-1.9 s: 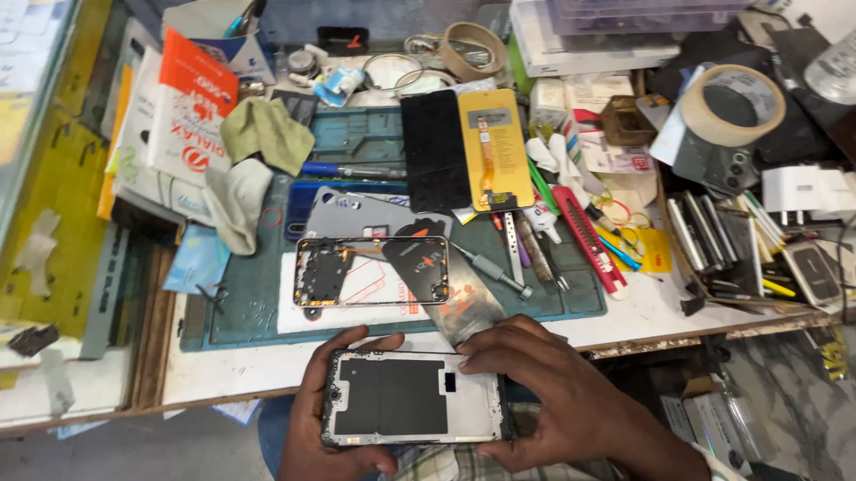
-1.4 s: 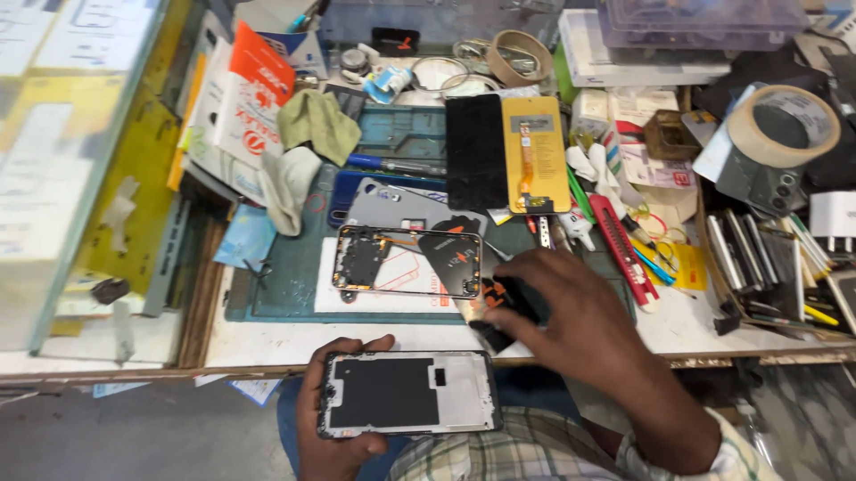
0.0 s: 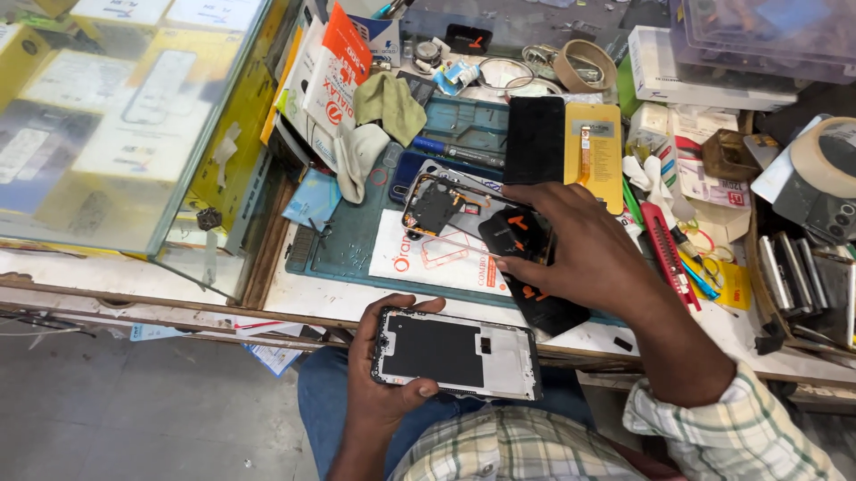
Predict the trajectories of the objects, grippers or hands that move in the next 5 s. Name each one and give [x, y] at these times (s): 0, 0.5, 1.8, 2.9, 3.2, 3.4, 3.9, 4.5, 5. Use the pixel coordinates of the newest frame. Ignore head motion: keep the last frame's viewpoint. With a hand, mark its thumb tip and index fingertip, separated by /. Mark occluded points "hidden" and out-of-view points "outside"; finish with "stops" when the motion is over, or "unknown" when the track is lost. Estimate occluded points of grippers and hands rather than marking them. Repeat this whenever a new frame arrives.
open phone housing frame: [477, 223] [481, 225] [463, 201] [478, 198] [478, 198] [478, 198] [458, 194] [446, 184] [446, 184]
dark glossy card with orange print: [532, 274] [532, 274] [532, 274] [711, 222] [688, 204] stops
grey phone back cover: [471, 200] [471, 200] [471, 200] [471, 200] [471, 200] [471, 200] [457, 202] [451, 194] [451, 194]
right hand: [507, 269]/[507, 191] [512, 272]/[514, 193] [489, 250]/[501, 169] [708, 261]/[711, 206] [555, 290]/[553, 265] [514, 257]/[510, 195] [484, 241]/[478, 170] [471, 240]/[463, 166] [509, 308]/[479, 253]

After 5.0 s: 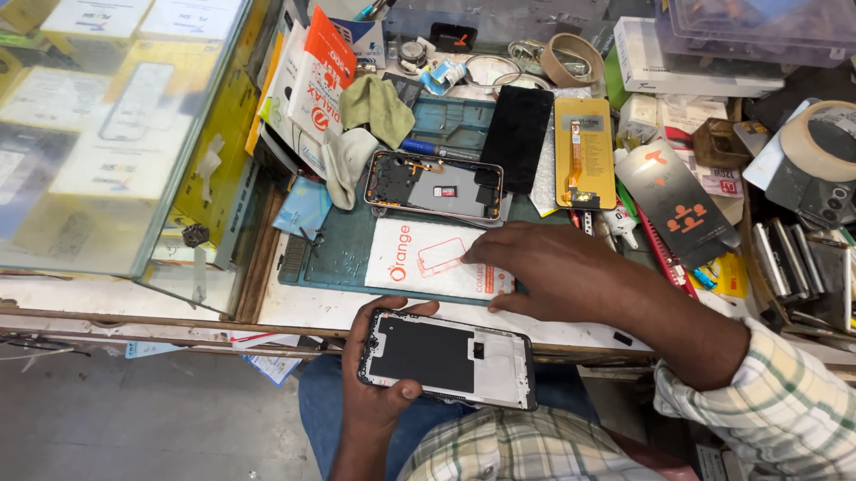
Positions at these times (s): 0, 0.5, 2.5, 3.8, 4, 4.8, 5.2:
phone chassis with black and silver plate: [445, 359] [447, 360] [451, 347] [473, 316] [472, 313] [476, 313] [467, 318]
white Orange-brand packet: [439, 259] [443, 256] hidden [322, 102] stops
metal tweezers: [588, 224] [588, 224] [588, 224] [588, 224] [600, 226] [628, 241] [655, 315]
left hand: [416, 384]/[400, 299] [418, 384]/[401, 300] [424, 379]/[398, 289] [486, 365]/[424, 283] [486, 364]/[424, 281] [486, 362]/[427, 283] [487, 368]/[420, 293]
right hand: [503, 311]/[471, 256] [517, 297]/[482, 249] unknown

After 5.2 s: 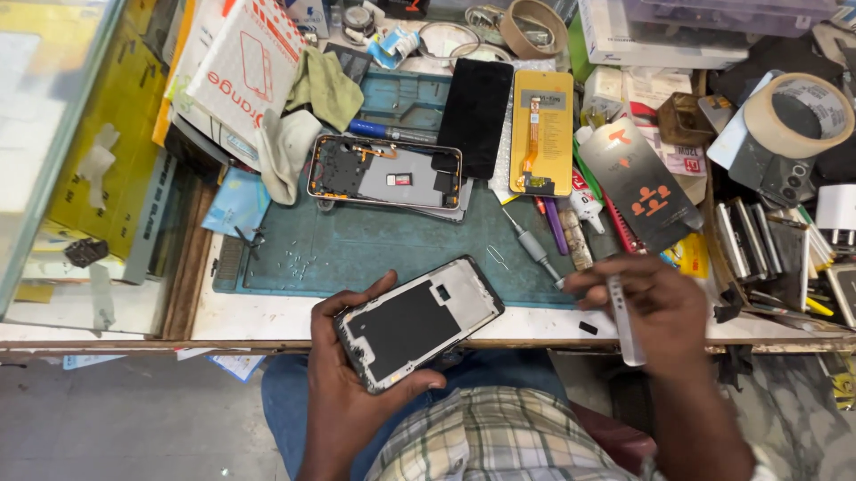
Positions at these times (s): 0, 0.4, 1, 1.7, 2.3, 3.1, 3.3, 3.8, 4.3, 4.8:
phone chassis with black and silver plate: [420, 323] [406, 331] stops
metal tweezers: [622, 318] [562, 315] [516, 314] [506, 311] [517, 303] [544, 337] [578, 331] [555, 327] [534, 348] [537, 347]
left hand: [441, 380]/[367, 296] [436, 370]/[368, 306] [455, 377]/[396, 301] [452, 367]/[365, 312] [446, 364]/[361, 311] [445, 364]/[358, 307] [444, 364]/[357, 309] [446, 362]/[363, 311] stops
right hand: [604, 294]/[602, 265] [534, 311]/[544, 294] [487, 303]/[487, 285] [479, 293]/[478, 282] [486, 293]/[490, 272] [527, 331]/[503, 308] [542, 322]/[528, 303] [511, 316]/[520, 302] [498, 324]/[502, 312] [496, 320]/[503, 305]

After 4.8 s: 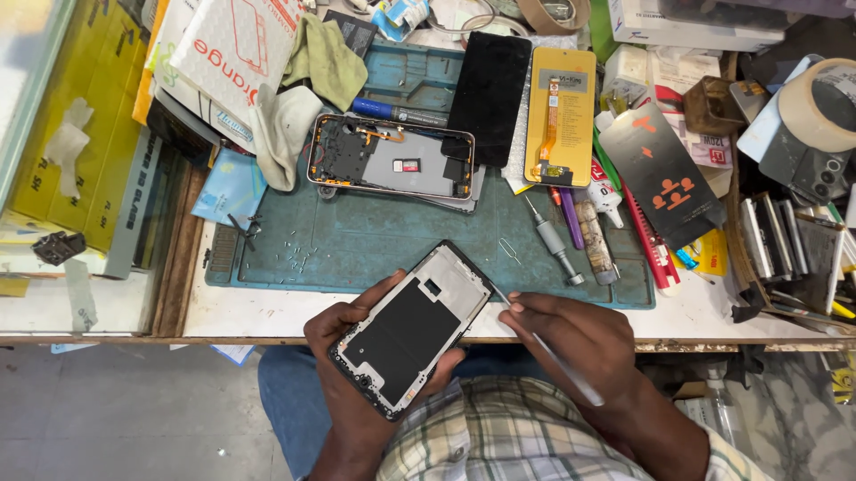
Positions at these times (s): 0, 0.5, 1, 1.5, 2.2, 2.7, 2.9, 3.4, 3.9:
metal tweezers: [551, 350] [558, 346] [556, 351] [583, 332] [565, 347] [563, 309] [545, 286] [553, 306] [541, 302]
left hand: [459, 359]/[367, 311] [460, 358]/[366, 311] [462, 358]/[379, 298] [457, 356]/[365, 304] [457, 357]/[366, 307] [455, 359]/[370, 299] [442, 361]/[353, 299] [428, 357]/[364, 298] [428, 355]/[365, 298]
right hand: [507, 319]/[515, 304] [515, 320]/[521, 305] [512, 319]/[518, 305] [529, 313]/[544, 295] [530, 321]/[545, 313] [521, 294]/[526, 270] [506, 290]/[506, 263] [510, 308]/[510, 295] [504, 307]/[502, 292]

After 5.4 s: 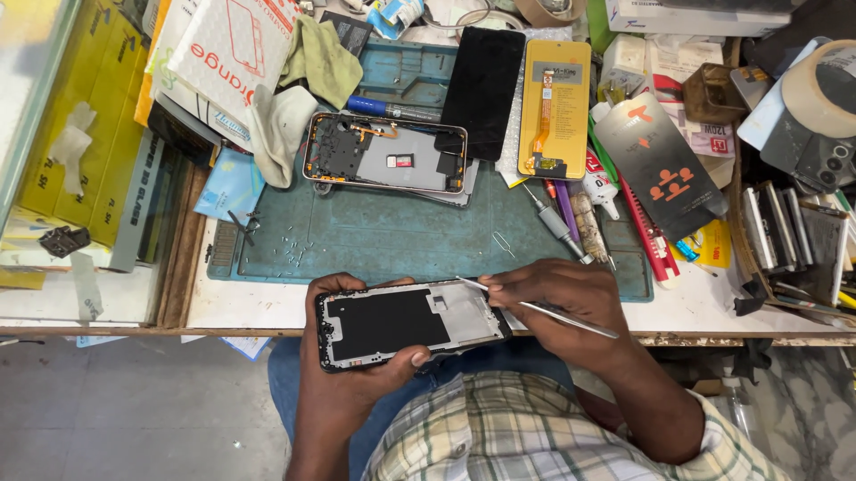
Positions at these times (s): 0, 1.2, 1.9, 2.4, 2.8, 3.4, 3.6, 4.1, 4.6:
phone chassis with black and silver plate: [412, 323] [414, 328] [415, 328] [416, 314] [438, 312] stops
metal tweezers: [542, 309] [570, 346] [598, 361] [589, 302] [561, 302] [554, 311] [550, 314] [542, 313] [553, 310]
left hand: [429, 349]/[364, 292] [428, 357]/[362, 293] [429, 358]/[363, 293] [425, 349]/[363, 273] [436, 337]/[377, 263] stops
right hand: [505, 304]/[497, 291] [535, 320]/[539, 306] [563, 344]/[559, 319] [545, 302]/[546, 280] [539, 306]/[529, 285] [532, 311]/[523, 295] [524, 313]/[515, 298] [518, 311]/[506, 295] [523, 309]/[522, 295]

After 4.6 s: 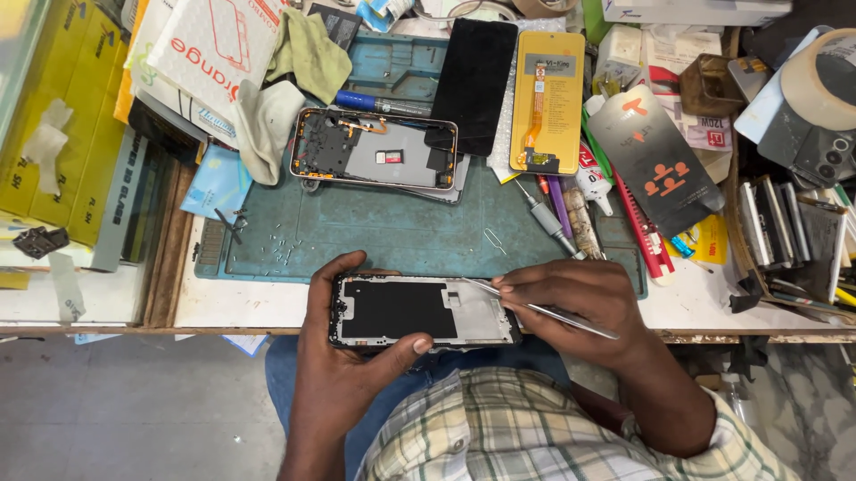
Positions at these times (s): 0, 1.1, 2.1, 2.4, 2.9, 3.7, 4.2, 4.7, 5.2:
right hand: [512, 307]/[510, 294] [509, 308]/[504, 297] [507, 306]/[505, 295] [510, 309]/[507, 296] [509, 305]/[507, 294] [504, 308]/[504, 296] [501, 303]/[497, 294] [503, 309]/[496, 299] [514, 289]/[525, 285]

